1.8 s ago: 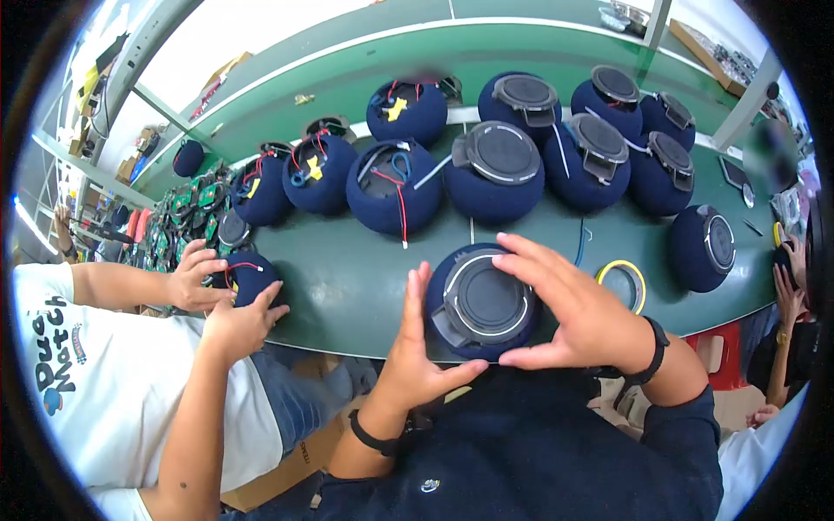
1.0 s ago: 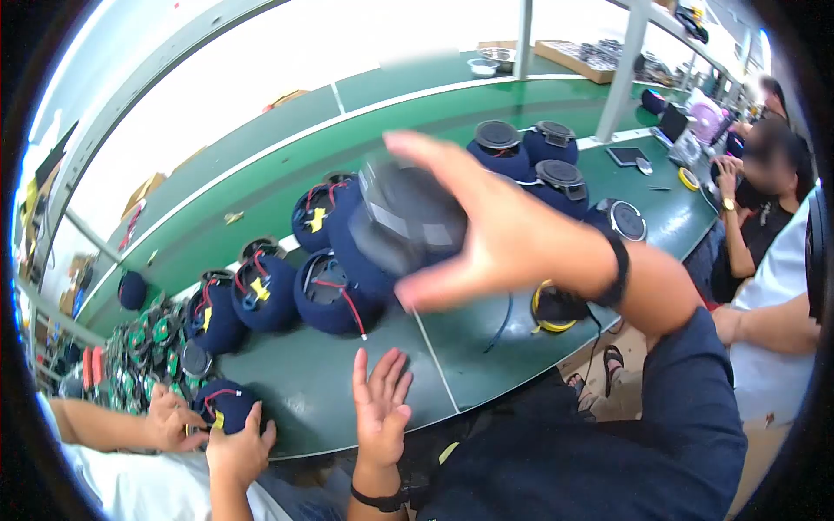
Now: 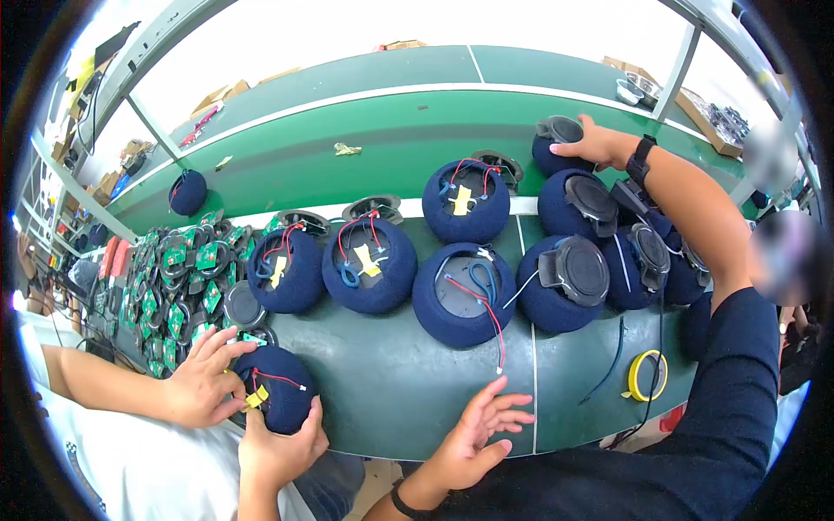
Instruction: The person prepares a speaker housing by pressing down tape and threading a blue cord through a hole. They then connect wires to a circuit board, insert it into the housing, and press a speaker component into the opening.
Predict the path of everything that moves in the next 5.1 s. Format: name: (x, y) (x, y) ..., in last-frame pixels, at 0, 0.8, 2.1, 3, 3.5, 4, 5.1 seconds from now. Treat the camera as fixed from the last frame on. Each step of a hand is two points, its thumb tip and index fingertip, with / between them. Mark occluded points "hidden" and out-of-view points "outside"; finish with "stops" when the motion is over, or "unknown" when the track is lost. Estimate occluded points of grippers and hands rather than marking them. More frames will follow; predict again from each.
navy round speaker with black cover: (560, 146) (650, 191) stops
black round cover plate: (498, 167) (493, 165) (451, 176) (469, 177) stops
yellow tape roll: (648, 375) (648, 375) (648, 375) (648, 375) (642, 386) (650, 368) (650, 355)
left hand: (508, 446)/(501, 376) (506, 441)/(520, 399) (508, 440)/(522, 400) (504, 441)/(510, 402) (501, 444)/(507, 425) (466, 424)/(460, 432) (289, 370)/(243, 368)
right hand: (551, 147)/(582, 124) (515, 174)/(509, 165) (476, 210)/(472, 171) (727, 368)/(709, 372) (630, 408)/(646, 356) (645, 382)/(659, 341) (677, 360)/(669, 363)

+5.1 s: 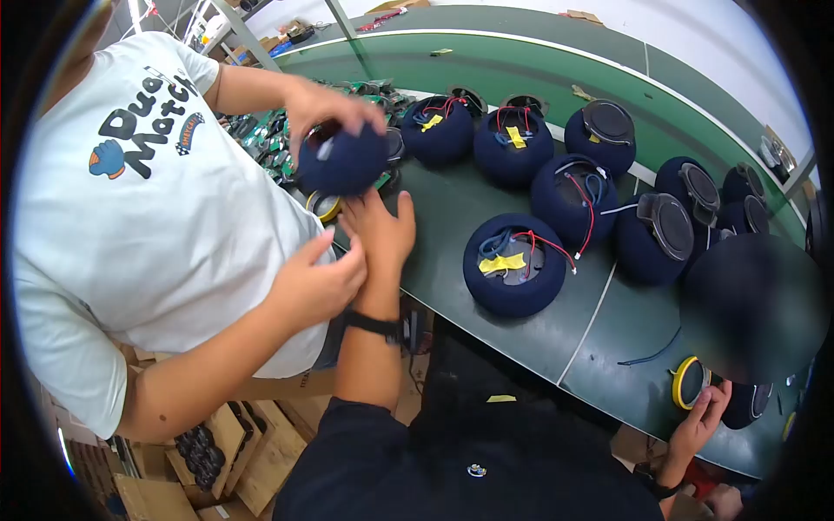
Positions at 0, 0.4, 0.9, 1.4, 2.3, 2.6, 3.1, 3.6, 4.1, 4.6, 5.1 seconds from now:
navy speaker housing with wires and cord: (513, 266) (513, 266) (513, 266) (513, 266) (550, 316) (596, 321) (596, 321) (584, 325) stops
black plate with green circuit board: (376, 180) (376, 180) (376, 180) (396, 226) (654, 350) (676, 354) (514, 343) (520, 286) (524, 294) (523, 296) (482, 272)
left hand: (402, 198)/(363, 181) (416, 215)/(390, 195) (394, 198)/(362, 178) (398, 246)/(382, 228) (547, 336)/(549, 259) (556, 355)/(550, 314) (491, 340)/(494, 295) (493, 277)/(510, 254) (498, 283)/(515, 260) (498, 286)/(513, 262) (469, 262)/(457, 234)
right hand: (710, 394)/(702, 394) (696, 404)/(693, 403) (607, 394)/(609, 397) (571, 390)/(574, 389) (645, 367)/(642, 342) (672, 381)/(683, 340) (634, 350)/(641, 317) (598, 311)/(602, 276) (628, 278)/(626, 264) (631, 283)/(624, 266) (614, 291)/(617, 273)

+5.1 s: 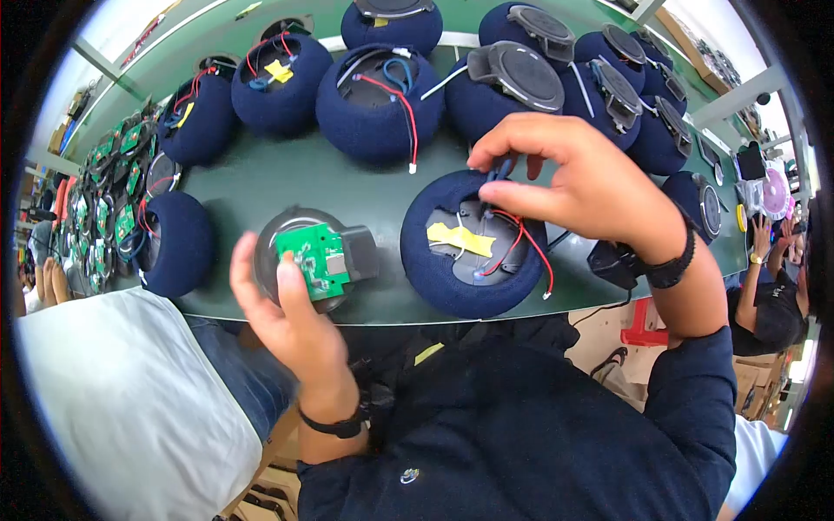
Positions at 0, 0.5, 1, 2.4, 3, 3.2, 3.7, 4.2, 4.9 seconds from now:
navy speaker housing with wires and cord: (473, 244) (472, 244) (486, 248) (497, 253) (499, 251) (489, 251) (484, 256) (493, 262) (508, 262)
black plate with green circuit board: (310, 259) (348, 244) stops
left hand: (284, 263)/(256, 234) (365, 221)/(352, 193) (438, 214)/(465, 193) (482, 229)/(477, 201) (497, 230)/(489, 191) (491, 194)/(476, 167) (509, 227)/(496, 192) (497, 221)/(484, 192) (455, 218)/(461, 185)
right hand: (491, 193)/(484, 166) (495, 188)/(466, 125) (498, 169)/(456, 82) (523, 192)/(502, 164) (522, 196)/(497, 171) (521, 196)/(499, 172) (517, 201)/(493, 177) (518, 211)/(497, 180) (536, 202)/(506, 185)

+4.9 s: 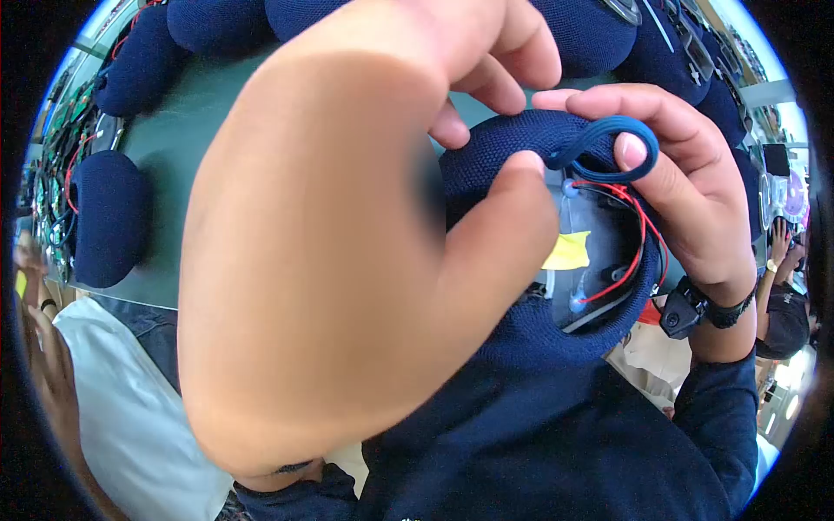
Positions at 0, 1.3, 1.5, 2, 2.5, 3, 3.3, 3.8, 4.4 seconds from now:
navy speaker housing with wires and cord: (560, 241) (574, 254) (544, 251) (554, 264) (549, 264) (572, 269) (575, 277) (572, 265) (589, 261)
left hand: (481, 157)/(495, 97) (544, 142)/(568, 98) (566, 164)/(583, 96) (606, 185)/(608, 108) (535, 194)/(550, 111) (557, 176)/(580, 121) (502, 181)/(523, 108) (485, 331)/(547, 262) (536, 358)/(564, 286)
right hand: (628, 145)/(570, 110) (608, 165)/(541, 129) (592, 147)/(543, 133) (577, 133)/(546, 125) (602, 137)/(539, 147) (643, 224)/(578, 142) (660, 237)/(605, 134) (598, 167)/(577, 142) (582, 144)/(562, 122)

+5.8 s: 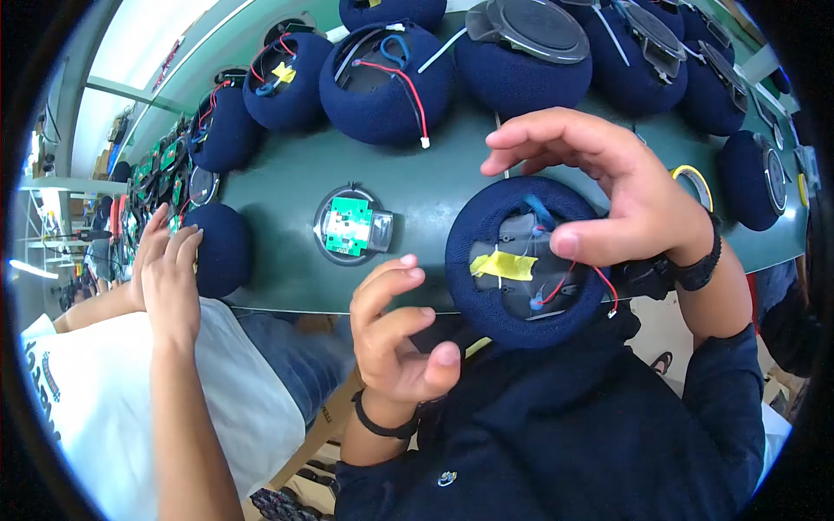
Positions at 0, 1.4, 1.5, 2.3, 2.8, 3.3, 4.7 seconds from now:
navy speaker housing with wires and cord: (526, 262) (517, 269) (518, 268) (523, 269) (521, 270) (523, 274) (515, 246)
black plate with green circuit board: (351, 225) (351, 225) (351, 225) (351, 225) (351, 225) (350, 224) (385, 335)
left hand: (464, 345)/(426, 306) (504, 331)/(477, 302) (504, 333)/(485, 300) (517, 326)/(480, 280) (510, 359)/(445, 254) (343, 245)/(309, 193) (383, 355)/(301, 291)
right hand: (552, 241)/(500, 146) (517, 227)/(496, 188) (519, 226)/(499, 186) (523, 236)/(501, 188) (525, 244)/(504, 189) (501, 263)/(484, 197) (552, 303)/(541, 297)

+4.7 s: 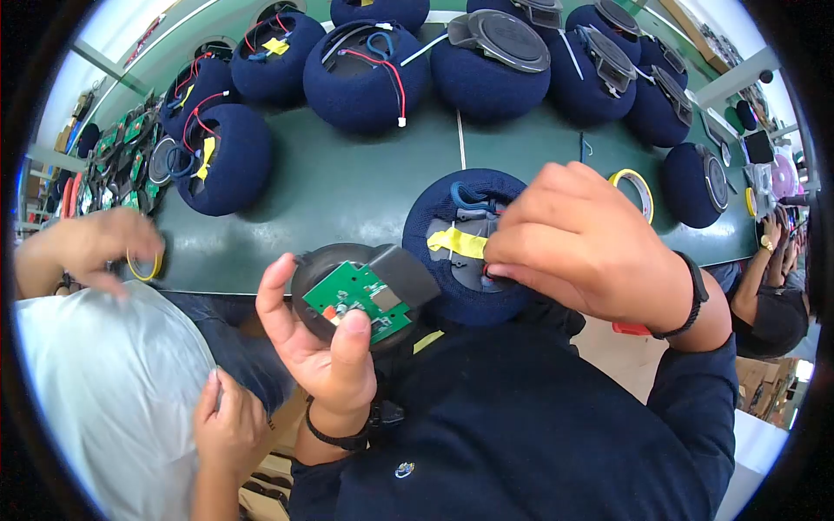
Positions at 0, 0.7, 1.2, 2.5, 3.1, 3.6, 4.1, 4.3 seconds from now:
black plate with green circuit board: (358, 300) (370, 293) (396, 326) (432, 257) (474, 260) (471, 258) (482, 260) (488, 262)
left hand: (357, 320)/(273, 256) (353, 303)/(294, 232) (334, 323)/(352, 261) (427, 315)/(307, 231) (454, 308)/(341, 207) (455, 305)/(332, 213) (466, 308)/(352, 229) (469, 309)/(365, 228)
right hand: (517, 266)/(510, 256) (493, 292)/(492, 263) (505, 304)/(495, 262) (511, 287)/(506, 272) (526, 279)/(526, 269) stops

